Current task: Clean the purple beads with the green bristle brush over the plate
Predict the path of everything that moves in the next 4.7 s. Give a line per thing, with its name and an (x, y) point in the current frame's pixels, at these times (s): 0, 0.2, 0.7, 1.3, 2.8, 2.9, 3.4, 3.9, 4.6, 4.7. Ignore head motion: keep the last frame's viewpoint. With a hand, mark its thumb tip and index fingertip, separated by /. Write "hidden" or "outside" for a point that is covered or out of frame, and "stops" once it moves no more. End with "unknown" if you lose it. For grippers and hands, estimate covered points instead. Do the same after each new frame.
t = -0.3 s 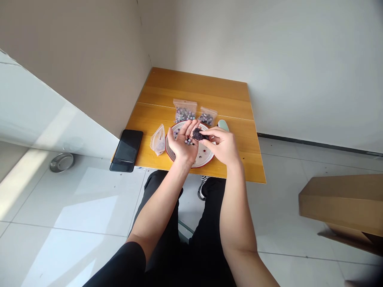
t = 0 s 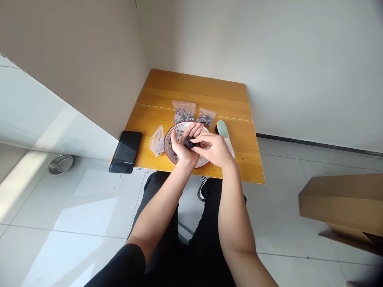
black cloth: (190, 143) (198, 134) (191, 144) (189, 140) (191, 142) (193, 142) (193, 145) (193, 147) (193, 142) (193, 146)
right hand: (193, 148)/(190, 143) (199, 142)/(197, 134) (193, 148)/(189, 141) (193, 145)/(189, 137) (195, 148)/(192, 143) stops

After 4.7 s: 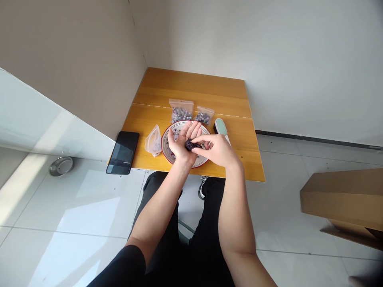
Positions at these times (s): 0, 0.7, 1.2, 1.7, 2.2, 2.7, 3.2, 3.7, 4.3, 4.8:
black cloth: (190, 145) (186, 140) (191, 138) (199, 127) (236, 135) stops
handful of purple beads: hidden hidden (188, 144) (185, 142) (189, 145) (138, 121) (124, 128) (127, 130) (134, 125) hidden
left hand: (171, 128)/(191, 123) (172, 129)/(192, 122) (171, 128)/(190, 123) (170, 127)/(188, 123) (178, 128)/(192, 126) (116, 100)/(133, 94) (96, 107)/(125, 107) (102, 101)/(137, 110) (113, 99)/(145, 107) (120, 100)/(151, 107)
right hand: (192, 149)/(190, 142) (191, 145)/(188, 138) (193, 144)/(190, 136) (200, 133)/(201, 125) (241, 131)/(240, 126) (168, 140)/(156, 133) (157, 136)/(149, 137) (152, 133)/(147, 135) (155, 132)/(150, 134) (156, 133)/(153, 135)

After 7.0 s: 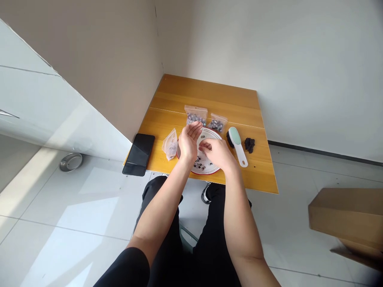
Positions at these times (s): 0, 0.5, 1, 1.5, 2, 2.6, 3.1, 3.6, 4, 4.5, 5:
green and white bristle brush: (237, 146) (237, 146) (237, 146) (237, 144) (229, 135) (204, 142) (206, 141) stops
left hand: (189, 126)/(197, 124) (191, 125)/(206, 124) (186, 126)/(203, 123) (185, 125)/(203, 123) (185, 124)/(201, 121) (181, 126)/(200, 119) stops
right hand: (203, 147)/(199, 150) (199, 143)/(194, 140) (208, 141)/(197, 138) (235, 146)/(237, 139) (231, 142)/(231, 131) (209, 148)/(204, 136) (210, 149)/(205, 138) stops

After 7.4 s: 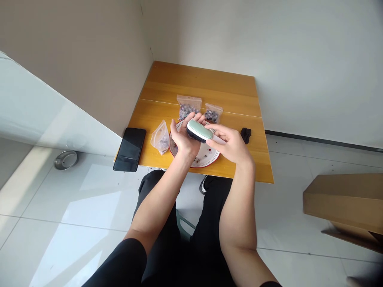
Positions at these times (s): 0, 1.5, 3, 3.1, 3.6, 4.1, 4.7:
green and white bristle brush: (205, 134) (200, 133) (206, 133) (205, 135) (204, 135) (205, 133) (233, 131)
right hand: (207, 141)/(203, 128) (204, 141)/(199, 127) (206, 139)/(202, 126) (206, 141)/(201, 129) (205, 140)/(201, 127) (208, 138)/(205, 124) (230, 132)/(230, 124)

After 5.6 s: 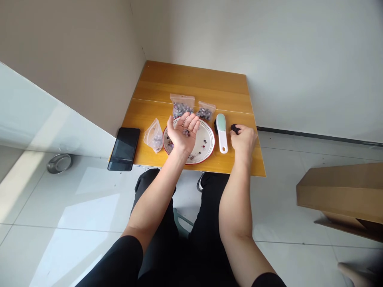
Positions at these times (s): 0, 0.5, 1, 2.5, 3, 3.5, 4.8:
black cloth: (235, 129) (235, 129) (217, 120) (188, 127) (186, 127) (187, 129) (191, 133)
left hand: (171, 116)/(187, 113) (173, 116)/(188, 113) (170, 114)/(186, 112) (170, 115)/(188, 112) (172, 117)/(188, 114) (172, 117)/(189, 113) (180, 119)/(189, 116)
right hand: (233, 132)/(234, 126) (233, 132)/(233, 128) (216, 125)/(216, 115) (188, 129)/(180, 121) (187, 129)/(179, 121) (188, 131)/(180, 124) (189, 131)/(182, 129)

